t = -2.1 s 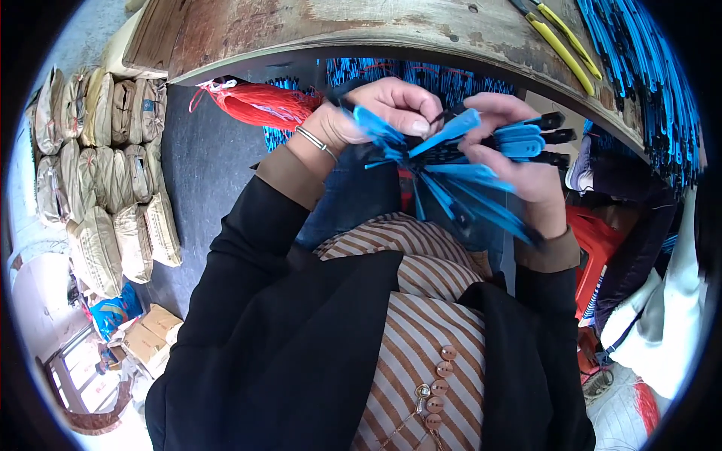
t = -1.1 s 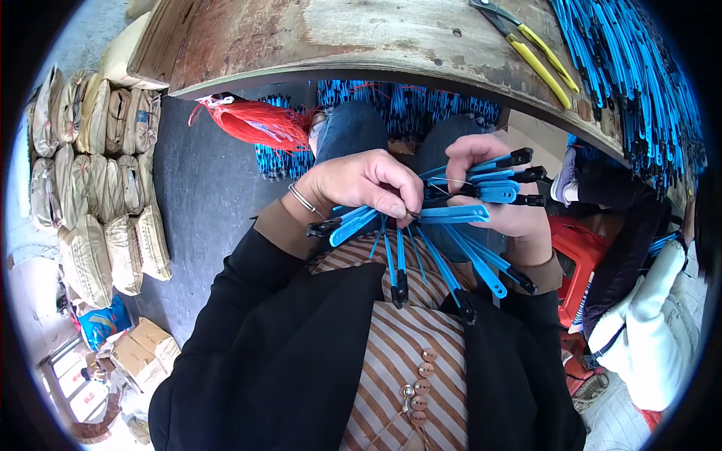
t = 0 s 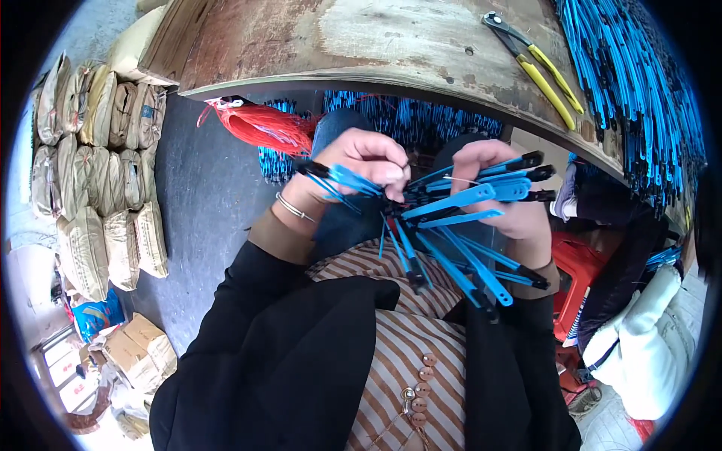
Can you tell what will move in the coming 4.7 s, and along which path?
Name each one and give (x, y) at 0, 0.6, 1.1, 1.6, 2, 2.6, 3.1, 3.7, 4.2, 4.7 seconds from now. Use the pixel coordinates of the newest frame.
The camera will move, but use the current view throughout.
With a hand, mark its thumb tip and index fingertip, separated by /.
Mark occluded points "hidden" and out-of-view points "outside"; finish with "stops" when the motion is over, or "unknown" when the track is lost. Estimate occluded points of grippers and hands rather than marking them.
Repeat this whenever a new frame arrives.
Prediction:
blue and black umbrella rib bundle: (412, 211) (410, 217) (407, 214) (409, 214) (413, 197) (421, 164) (372, 194) (351, 215) (396, 204) (407, 201)
left hand: (390, 168)/(395, 169) (411, 189)/(416, 188) (411, 188)/(417, 187) (412, 188)/(420, 185) (403, 193)/(422, 159) (423, 183)/(418, 161) (351, 203)/(351, 187) (371, 196)/(372, 180) (512, 188)/(504, 173) (534, 191)/(525, 177)
right hand: (464, 201)/(463, 155) (437, 192)/(447, 155) (438, 183)/(447, 149) (432, 178)/(443, 146) (443, 153)/(455, 127) (425, 119)/(448, 93) (466, 215)/(475, 82) (375, 250)/(371, 168) (381, 234)/(383, 192) (383, 216)/(383, 194)

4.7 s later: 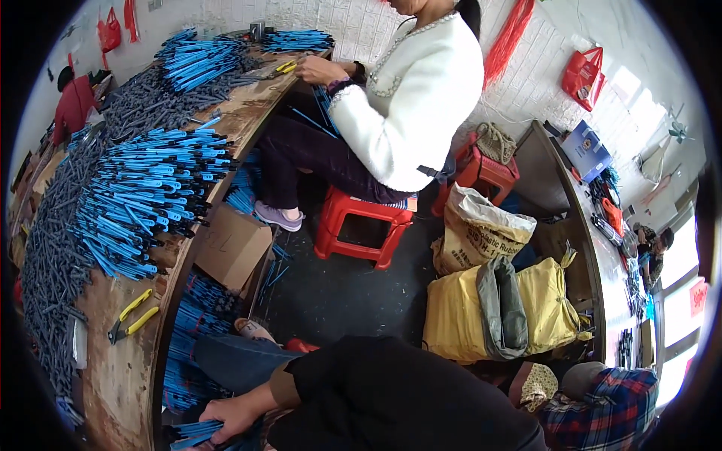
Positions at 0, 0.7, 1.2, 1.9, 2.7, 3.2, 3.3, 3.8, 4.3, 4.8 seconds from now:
blue and black umbrella rib bundle: (201, 434) outside (216, 450) (201, 435) (209, 431) (196, 405) (198, 401) (184, 393) (176, 406) (214, 435)
left hand: (183, 367)/(186, 357) outside outside (194, 442)/(194, 441) (204, 430)/(200, 433) outside/(130, 417) (90, 413)/(81, 391) (58, 336)/(54, 326) unknown
right hand: (220, 442)/(213, 435) outside/(213, 443) (236, 445)/(206, 430) (216, 427)/(176, 392) (213, 433)/(207, 426) (210, 414)/(199, 406) (208, 410)/(200, 403) (202, 415)/(193, 408) (195, 411)/(187, 403) (222, 427)/(207, 425)

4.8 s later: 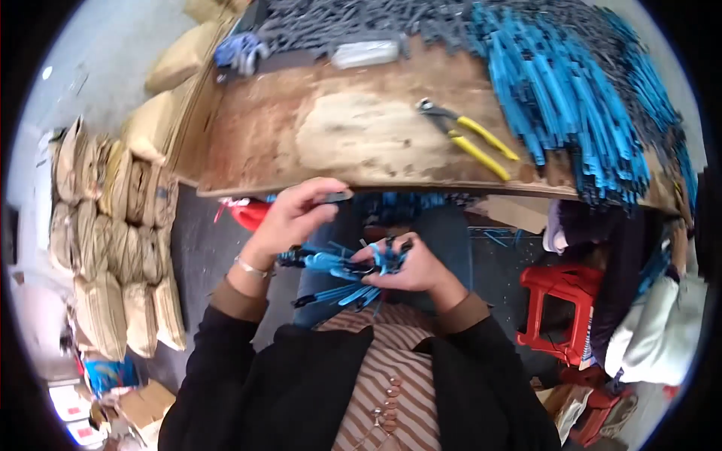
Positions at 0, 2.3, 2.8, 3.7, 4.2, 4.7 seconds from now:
blue and black umbrella rib bundle: (352, 271) (336, 274) (349, 254) (350, 250) (355, 253) (363, 277)
gray plastic umbrella runner: (336, 197) (336, 259) (344, 243) (347, 243) (353, 248) (371, 271)
left hand: (330, 206)/(340, 181) (325, 263)/(339, 250) (319, 265)/(346, 226) (351, 259)/(340, 234) (354, 264)/(346, 237) (363, 281)/(361, 254)
right hand: (368, 279)/(361, 259) (345, 279)/(356, 259) (351, 268)/(365, 248) (354, 269)/(364, 250) (355, 269)/(367, 251) (376, 253)/(375, 255)

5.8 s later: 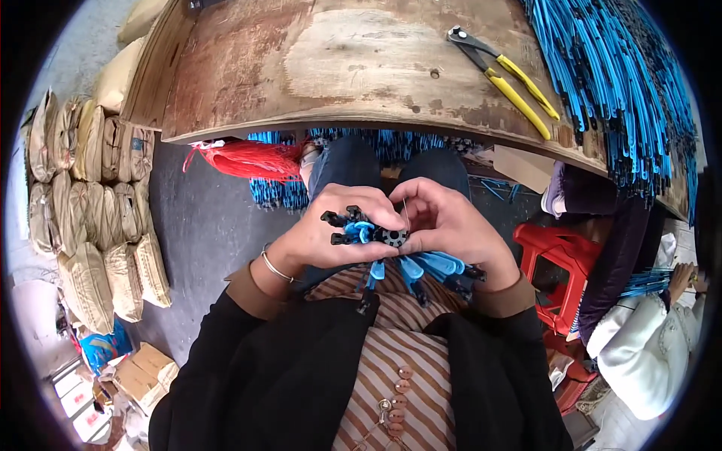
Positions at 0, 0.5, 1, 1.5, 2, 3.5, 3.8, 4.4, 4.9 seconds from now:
blue and black umbrella rib bundle: (395, 250) (393, 241) (366, 238) (355, 245) (375, 216) (372, 225) (370, 215) (376, 214) (390, 220)
gray plastic umbrella runner: (394, 237) (394, 229) (371, 223) (359, 235) (376, 209) (366, 222) (363, 214) (371, 213) (384, 219)
left hand: (391, 245)/(399, 223) (385, 248)/(399, 200) (377, 249)/(388, 184) (353, 255)/(386, 158) (363, 242)/(357, 201) (384, 235)/(381, 203) (384, 228)/(376, 187) (392, 226)/(379, 186) (400, 228)/(393, 195)
right hand: (403, 248)/(394, 200) (402, 244)/(392, 199) (389, 239)/(365, 199) (370, 243)/(352, 211) (379, 233)/(382, 192) (385, 234)/(380, 216) (390, 232)/(388, 221) (401, 227)/(403, 218) (409, 218)/(406, 210)

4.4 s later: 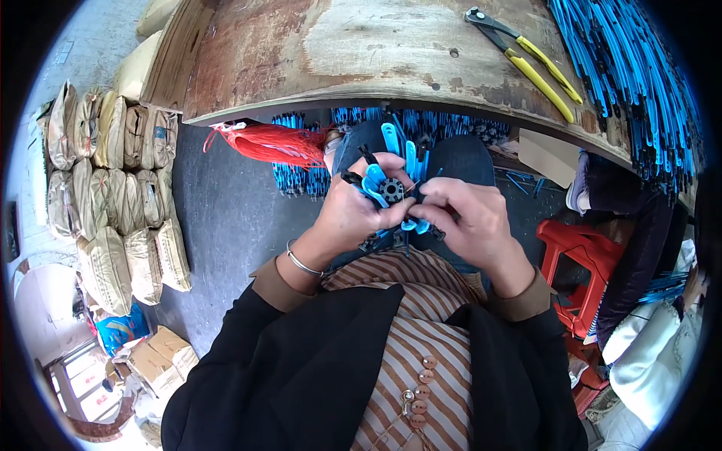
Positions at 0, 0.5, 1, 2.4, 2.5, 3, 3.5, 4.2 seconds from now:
blue and black umbrella rib bundle: (395, 192) (409, 198) (410, 186) (389, 192) (390, 191) (393, 208) (400, 191) (391, 215)
gray plastic umbrella runner: (390, 191) (403, 197) (404, 185) (378, 194) (378, 194) (380, 207) (389, 192) (381, 213)
yellow-handled pliers: (521, 54) (521, 54) (521, 54) (521, 47) (528, 43) (475, 225) (466, 213) (453, 240)
left hand: (411, 205)/(399, 164) (420, 208)/(413, 173) (420, 197)/(411, 165) (401, 208)/(397, 187) (398, 212)/(394, 190) (407, 237)/(402, 200) (411, 225)/(406, 187) (396, 251)/(409, 213)
right hand: (421, 206)/(422, 196) (429, 196)/(426, 188) (438, 206)/(425, 185) (528, 57)/(533, 25) (532, 58)/(538, 27) (473, 242)/(474, 204) (471, 227)/(459, 201) (460, 273)/(454, 228)

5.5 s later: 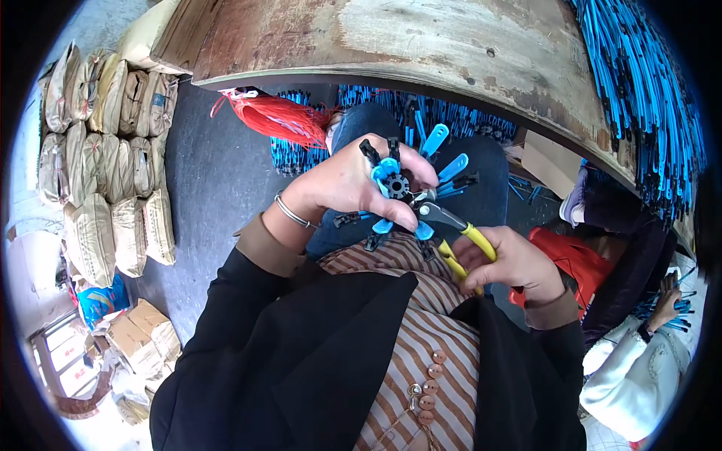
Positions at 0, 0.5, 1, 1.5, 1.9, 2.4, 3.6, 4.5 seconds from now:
blue and black umbrella rib bundle: (406, 189) (409, 180) (419, 189) (408, 187) (397, 187) (402, 173) (216, 17) outside
gray plastic umbrella runner: (396, 186) (400, 178) (411, 188) (400, 185) (388, 185) (393, 174) hidden hidden
yellow-handled pliers: (456, 239) (466, 215) (479, 216) (470, 219) (464, 214) (463, 213) (507, 35) (544, 39)
left hand: (413, 231)/(429, 193) (427, 217)/(428, 180) (427, 225)/(429, 187) (426, 220)/(423, 185) (413, 230)/(413, 194) (425, 210)/(417, 178) (239, 8)/outside (561, 61)/(556, 26)
right hand: (469, 280)/(456, 236) (488, 245)/(480, 183) (510, 241)/(491, 191) (493, 238)/(490, 206) (493, 239)/(488, 215) (484, 241)/(484, 220) (529, 56)/(549, 43) unknown

